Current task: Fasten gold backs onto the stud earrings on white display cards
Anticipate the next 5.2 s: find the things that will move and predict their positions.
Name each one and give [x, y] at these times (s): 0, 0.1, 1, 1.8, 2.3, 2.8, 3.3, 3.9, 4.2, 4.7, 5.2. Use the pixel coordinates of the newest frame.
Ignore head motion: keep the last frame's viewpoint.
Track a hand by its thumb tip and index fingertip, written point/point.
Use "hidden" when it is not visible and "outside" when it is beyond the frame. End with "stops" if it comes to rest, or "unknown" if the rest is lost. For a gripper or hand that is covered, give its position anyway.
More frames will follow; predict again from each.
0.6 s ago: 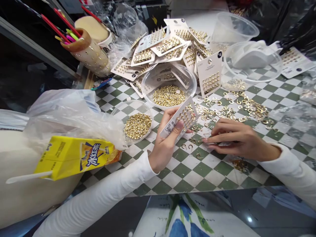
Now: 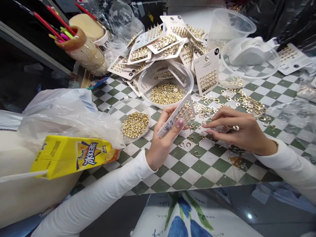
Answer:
left hand: [183, 119]/[184, 108] [179, 116]/[184, 107] [179, 114]/[182, 110] [180, 114]/[184, 111] [180, 114]/[186, 107] [182, 115]/[187, 110] [183, 116]/[187, 110] [183, 114]/[188, 112] [182, 115]/[186, 114] [180, 114]/[184, 109] [184, 118]/[186, 116]
right hand: [208, 132]/[202, 130] [206, 130]/[201, 128] [206, 129]/[201, 125] [206, 130]/[203, 130] [196, 112]/[195, 111] [195, 113]/[194, 111] [194, 113]/[194, 114] [194, 114]/[195, 116] [195, 114]/[196, 115] stops

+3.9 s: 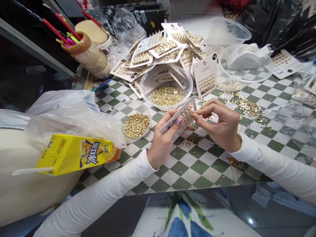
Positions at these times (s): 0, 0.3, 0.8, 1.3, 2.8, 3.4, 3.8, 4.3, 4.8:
white earring display card: [179, 118] [179, 119] [180, 121] [180, 120] [182, 121] [181, 122] [181, 125] [185, 121] [191, 132]
left hand: [183, 115]/[187, 113] [182, 115]/[185, 115] [180, 115]/[184, 110] [184, 119]/[186, 117] [184, 117]/[185, 107] [185, 118]/[187, 113] [185, 119]/[187, 115] [184, 117]/[186, 113] [190, 135]/[207, 123]
right hand: [193, 115]/[194, 117] [194, 115]/[196, 116] [195, 116]/[197, 117] [196, 115]/[197, 117] [196, 116]/[197, 118] [194, 117]/[197, 121] [193, 118]/[198, 123] [201, 112]/[204, 113] [205, 113]/[204, 112]

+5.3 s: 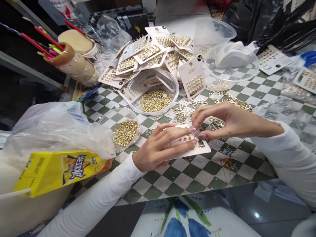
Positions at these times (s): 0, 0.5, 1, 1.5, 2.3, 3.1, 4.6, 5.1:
white earring display card: [188, 141] [187, 140] [183, 134] [186, 142] [186, 142] [171, 126] [174, 129] [168, 126]
left hand: [181, 156]/[202, 145] [184, 151]/[202, 151] [182, 143]/[194, 140] [183, 146]/[194, 129] [176, 143]/[196, 134] [175, 129]/[176, 114] [174, 126]/[169, 112] [174, 124]/[165, 108]
right hand: [200, 137]/[193, 134] [199, 138]/[198, 137] [200, 127]/[197, 123] [191, 121]/[194, 112] [190, 119]/[193, 114] [194, 122]/[199, 119] [191, 126]/[189, 129] [204, 134]/[195, 132]

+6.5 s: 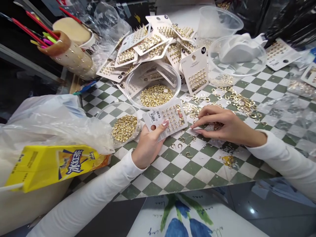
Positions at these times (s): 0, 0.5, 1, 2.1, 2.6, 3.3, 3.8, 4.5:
left hand: [172, 118]/[161, 102] [172, 119]/[160, 101] [172, 119]/[160, 102] [172, 120]/[161, 103] [172, 121]/[159, 103] [172, 121]/[160, 104] [175, 120]/[166, 104] [175, 119]/[171, 102]
right hand: [198, 131]/[193, 130] [196, 129]/[190, 130] [200, 126]/[199, 127] [225, 137]/[222, 138] [218, 138]/[218, 139] [201, 127]/[199, 128] [198, 126]/[197, 128] [188, 114]/[186, 116]

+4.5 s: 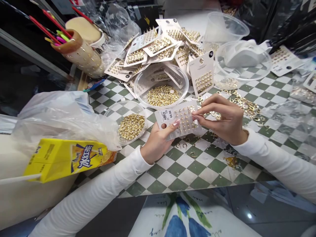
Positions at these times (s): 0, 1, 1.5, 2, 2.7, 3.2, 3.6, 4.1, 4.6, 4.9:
white earring display card: [178, 120] [181, 122] [181, 122] [182, 122] [182, 123] [183, 123] [183, 124] [181, 121] stops
left hand: [182, 118]/[178, 102] [180, 120]/[178, 106] [181, 120]/[179, 108] [182, 121]/[181, 109] [184, 122]/[183, 108] [187, 122]/[185, 109] [188, 123]/[185, 110] [187, 121]/[183, 106] [186, 122]/[183, 109] [187, 122]/[185, 111]
right hand: [194, 115]/[193, 116] [194, 120]/[192, 121] [196, 119]/[192, 120] [196, 119]/[194, 120] [196, 119]/[194, 120] [197, 119]/[197, 122] [198, 121]/[197, 123] [202, 121]/[201, 122] [202, 120]/[199, 122] [202, 120]/[199, 124]

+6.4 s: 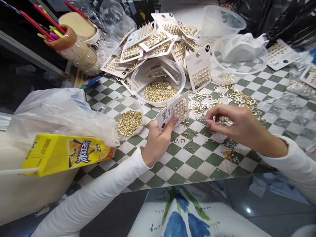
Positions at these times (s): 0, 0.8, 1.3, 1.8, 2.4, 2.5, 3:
white earring display card: [173, 113] [177, 112] [179, 116] [179, 116] [180, 117] [180, 117] [183, 120]
left hand: [181, 116]/[186, 110] [179, 120]/[186, 105] [181, 121]/[193, 107] [182, 121]/[193, 107] [182, 121]/[194, 107] [182, 121]/[194, 108] [182, 125]/[194, 108]
right hand: [208, 123]/[209, 124] [192, 112]/[200, 111] [194, 112]/[205, 113] [193, 112]/[208, 113] stops

